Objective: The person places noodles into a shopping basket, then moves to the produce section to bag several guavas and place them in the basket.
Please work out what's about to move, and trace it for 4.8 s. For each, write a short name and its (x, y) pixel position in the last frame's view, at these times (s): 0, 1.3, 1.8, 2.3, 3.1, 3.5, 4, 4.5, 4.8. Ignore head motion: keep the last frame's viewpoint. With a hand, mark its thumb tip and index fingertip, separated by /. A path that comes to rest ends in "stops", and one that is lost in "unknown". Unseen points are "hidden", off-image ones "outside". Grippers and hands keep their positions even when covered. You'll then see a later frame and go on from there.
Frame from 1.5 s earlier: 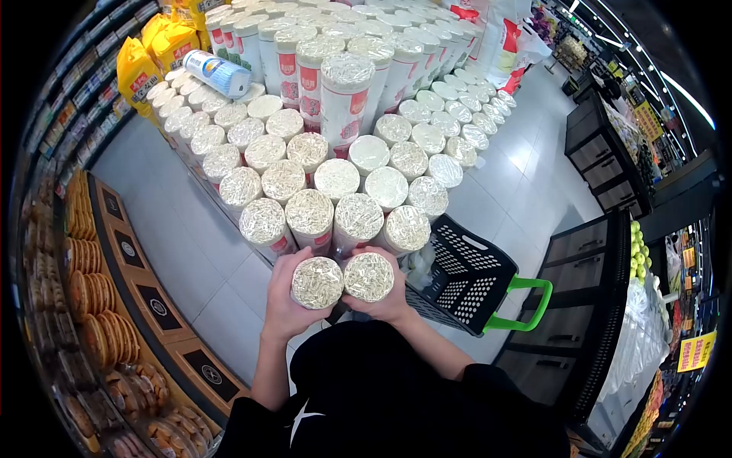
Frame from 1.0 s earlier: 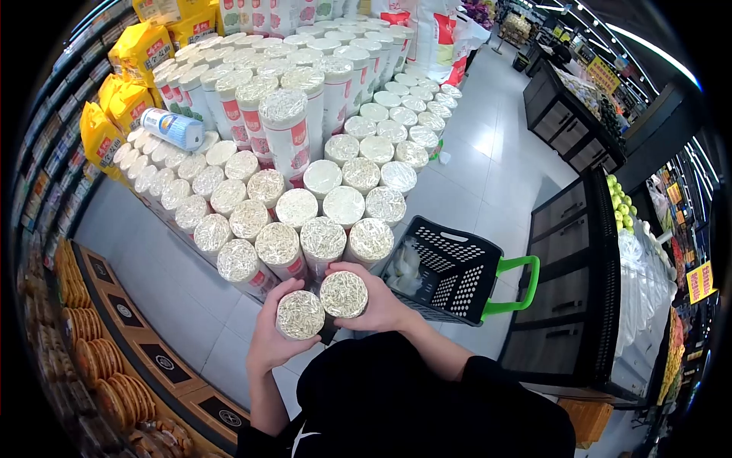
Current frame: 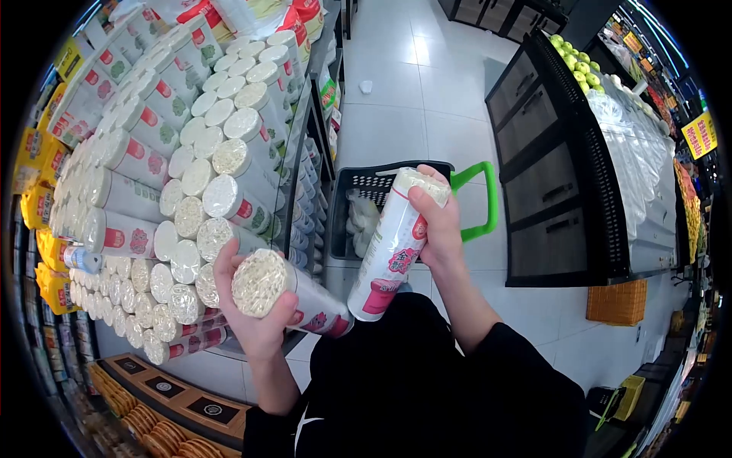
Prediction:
noodle pack with pink label: (293, 299) (399, 209) (398, 231) (400, 239) (399, 242) (403, 248) stops
noodle pack with pink label: (395, 244) (435, 206) (417, 231) (408, 229) (404, 230) stops
left hand: (292, 293)/(232, 239) (406, 216)/(399, 192) (397, 237)/(398, 223) (401, 248)/(405, 235) (405, 251)/(403, 237) (400, 248)/(400, 241) (380, 248)/(376, 241) (299, 280)/(294, 265) (224, 333)/(216, 328)
right hand: (408, 191)/(415, 169) (431, 207)/(443, 190) (420, 236)/(423, 220) (412, 231)/(409, 221) (410, 235)/(406, 223) (412, 251)/(409, 243) (429, 255)/(426, 250) (398, 268)/(398, 261) (303, 286)/(297, 271)

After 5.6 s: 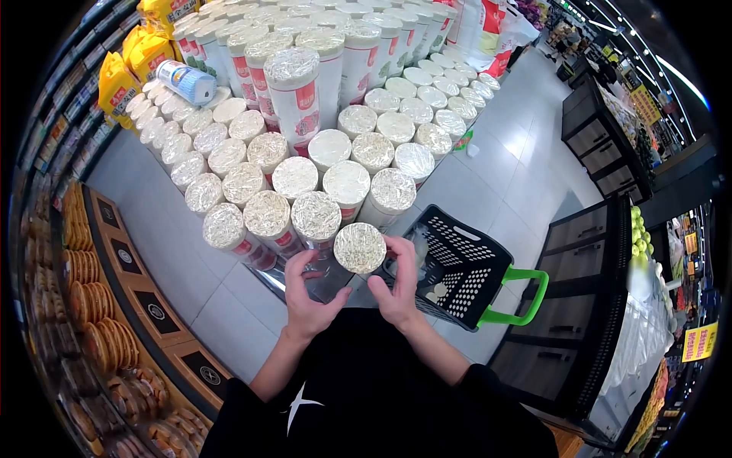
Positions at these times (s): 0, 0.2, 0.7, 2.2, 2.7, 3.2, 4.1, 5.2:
noodle pack with green label: (357, 252) (355, 257) (338, 280) (303, 315) (373, 281) (431, 301) (495, 319) (507, 313)
noodle pack with green label: (387, 199) (387, 199) (387, 199) (417, 219) (482, 308) (487, 342) (512, 312) (522, 332)
left hand: (345, 288)/(312, 250) (358, 298)/(313, 250) (360, 300)/(324, 259) (339, 341)/(303, 281) (361, 271)/(370, 205) (432, 231)/(461, 239) (503, 260)/(518, 264) (522, 258)/(525, 261)
right hand: (366, 273)/(383, 239) (397, 272)/(391, 239) (388, 238)/(419, 210) (405, 237)/(455, 193) (548, 283)/(518, 261) (537, 333)/(525, 314) (552, 317)/(538, 305) (559, 318)/(546, 307)

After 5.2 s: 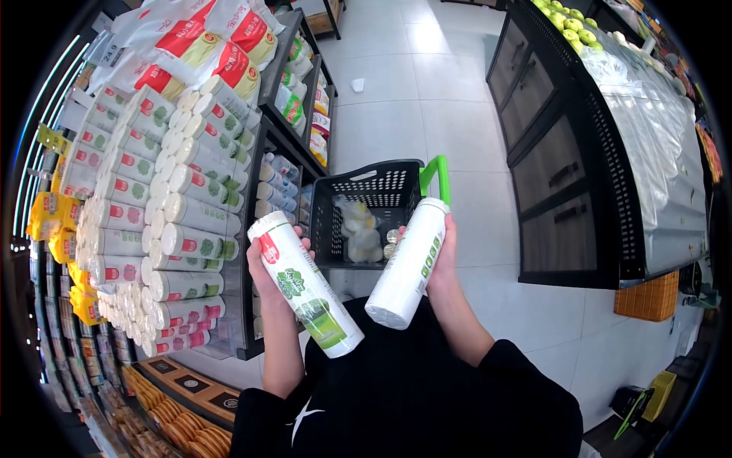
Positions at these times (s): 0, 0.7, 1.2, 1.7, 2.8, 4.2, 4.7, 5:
noodle pack with green label: (304, 285) (301, 239) (311, 217) (333, 211) (378, 232) stops
noodle pack with green label: (408, 264) (393, 248) (367, 228) (376, 199) (382, 220) stops
left hand: (251, 237)/(288, 218) (321, 249)/(302, 220) (315, 231)/(310, 203) (338, 219)/(329, 202) (384, 238)/(377, 226) (366, 237)/(361, 237) (330, 211)/(341, 216) (315, 240)/(322, 239)
right hand: (452, 213)/(415, 216) (427, 222)/(422, 218) (355, 235)/(382, 219) (375, 209)/(387, 188) (387, 225)/(385, 214) (380, 223)/(385, 227) (373, 183)/(374, 169) (438, 178)/(442, 157)

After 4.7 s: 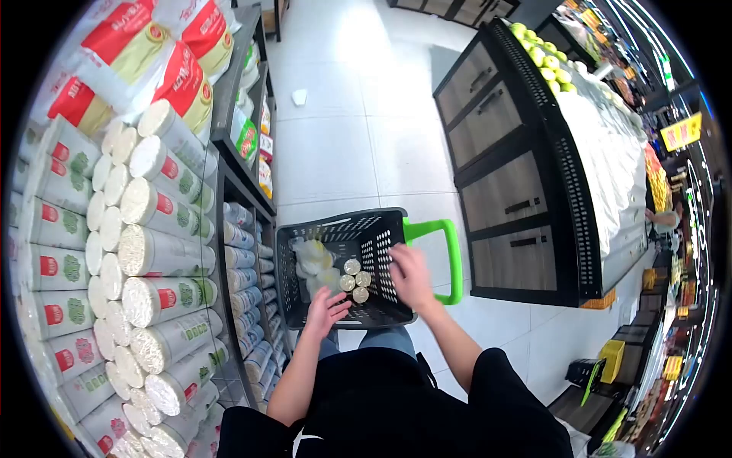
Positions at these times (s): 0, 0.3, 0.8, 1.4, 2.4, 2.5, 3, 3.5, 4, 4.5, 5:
noodle pack with pink label: (360, 294) (360, 294) (360, 295) (364, 294) (371, 296) (370, 294) (370, 283) (382, 253) (393, 220) (399, 190) (398, 160)
noodle pack with pink label: (363, 279) (363, 279) (365, 280) (377, 285) (384, 296) (384, 298) (383, 291) (393, 263) (406, 228) (410, 196) (410, 166)
noodle pack with green label: (347, 282) (347, 282) (349, 282) (364, 277) (386, 289) (385, 286) (385, 275) (396, 248) (406, 213) (409, 183) (407, 154)
noodle pack with green label: (352, 267) (352, 267) (356, 266) (378, 269) (399, 295) (397, 294) (396, 286) (405, 259) (417, 223) (421, 191) (418, 161)
black shopping basket with green handle: (345, 269) (345, 268) (348, 269) (380, 267) (423, 300) (424, 297) (430, 283) (450, 249) (463, 200) (464, 155) (465, 117)
left hand: (324, 287)/(331, 285) (314, 323)/(316, 316) (343, 397)/(344, 390) (355, 401)/(355, 391) (435, 368)/(431, 363) (434, 367)/(430, 361) (433, 345)/(434, 343) (446, 293)/(445, 291) (468, 232)/(465, 231) (477, 179)/(475, 180) (470, 134)/(468, 135)
right hand: (392, 266)/(393, 250) (448, 248)/(455, 228) (454, 264)/(459, 243) (480, 308)/(478, 294) (464, 375)/(473, 364) (458, 366)/(457, 359) (453, 352)/(450, 354) (470, 310)/(466, 313) (491, 245)/(487, 248) (496, 191)/(494, 194) (491, 141)/(489, 145)

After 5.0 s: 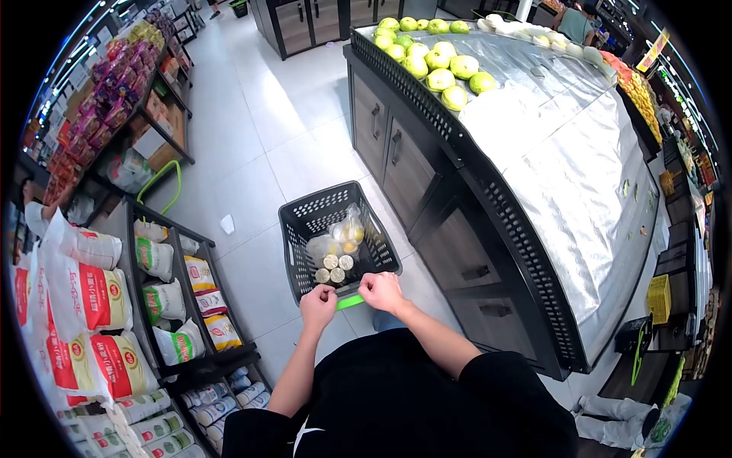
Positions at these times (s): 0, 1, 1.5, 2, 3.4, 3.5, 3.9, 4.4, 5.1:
noodle pack with pink label: (323, 275) (309, 175) (293, 139) hidden hidden hidden hidden hidden hidden
noodle pack with pink label: (337, 275) (322, 178) (303, 141) hidden hidden hidden hidden hidden hidden
noodle pack with green label: (331, 261) (320, 167) (302, 133) (304, 118) hidden hidden hidden hidden hidden
noodle pack with green label: (345, 262) (332, 170) (313, 135) (315, 120) hidden hidden hidden hidden hidden
black shopping basket with green handle: (336, 242) (324, 167) (319, 138) (316, 123) (338, 96) stops
clear plastic produce bag: hidden hidden hidden hidden (505, 117) (505, 117) (489, 88) (481, 102) (500, 116)
left hand: (332, 292)/(331, 291) (294, 193)/(297, 193) (292, 146)/(296, 148) (298, 118)/(300, 121) (430, 82)/(436, 82) (442, 73)/(449, 73) (462, 59)/(481, 67) (461, 79)/(482, 71) (490, 94)/(501, 101)
right hand: (362, 287)/(364, 288) (323, 187)/(327, 194) (319, 140)/(323, 141) (403, 267)/(412, 274) (540, 105)/(554, 108) (525, 109)/(536, 117) (455, 60)/(460, 64) (475, 93)/(476, 95) (487, 123)/(488, 131)

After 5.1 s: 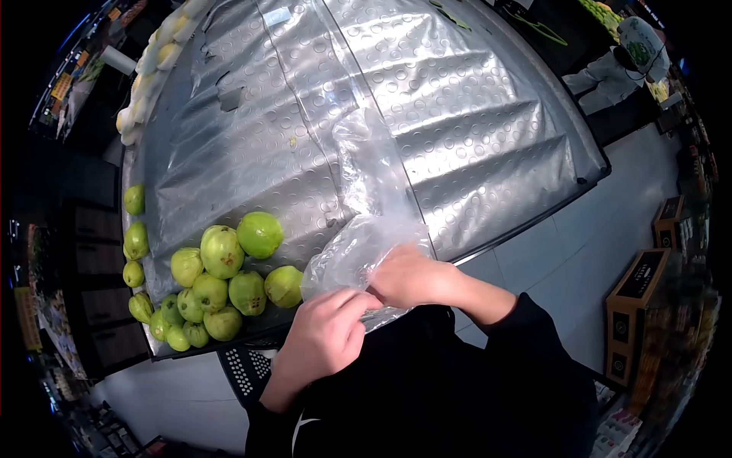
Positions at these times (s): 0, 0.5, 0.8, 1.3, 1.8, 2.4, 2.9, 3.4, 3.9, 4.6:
clear plastic produce bag: (360, 263) (352, 267) (349, 270) (341, 267) (330, 267) (316, 275) (306, 274) (306, 274) (306, 274) (340, 264)
bright green guava: (260, 235) (260, 235) (260, 235) (260, 235) (260, 235) (264, 234) (265, 276) (283, 283) (311, 299) (377, 256)
left hand: (357, 322)/(375, 305) (332, 292)/(331, 279) (325, 280)/(336, 270) (339, 288)/(341, 269) (338, 299)/(340, 270) (256, 260)/(267, 220) (212, 292)/(257, 247) (258, 316)/(263, 257) (257, 302)/(256, 265) (338, 274)/(338, 256)
right hand: (371, 290)/(379, 285) (376, 267)/(400, 268) (373, 273)/(371, 266) (367, 282)/(374, 259) (370, 276)/(376, 253) (314, 298)/(309, 285) (309, 296)/(300, 272) (293, 321)/(285, 251) (316, 336)/(306, 266) (380, 283)/(391, 242)

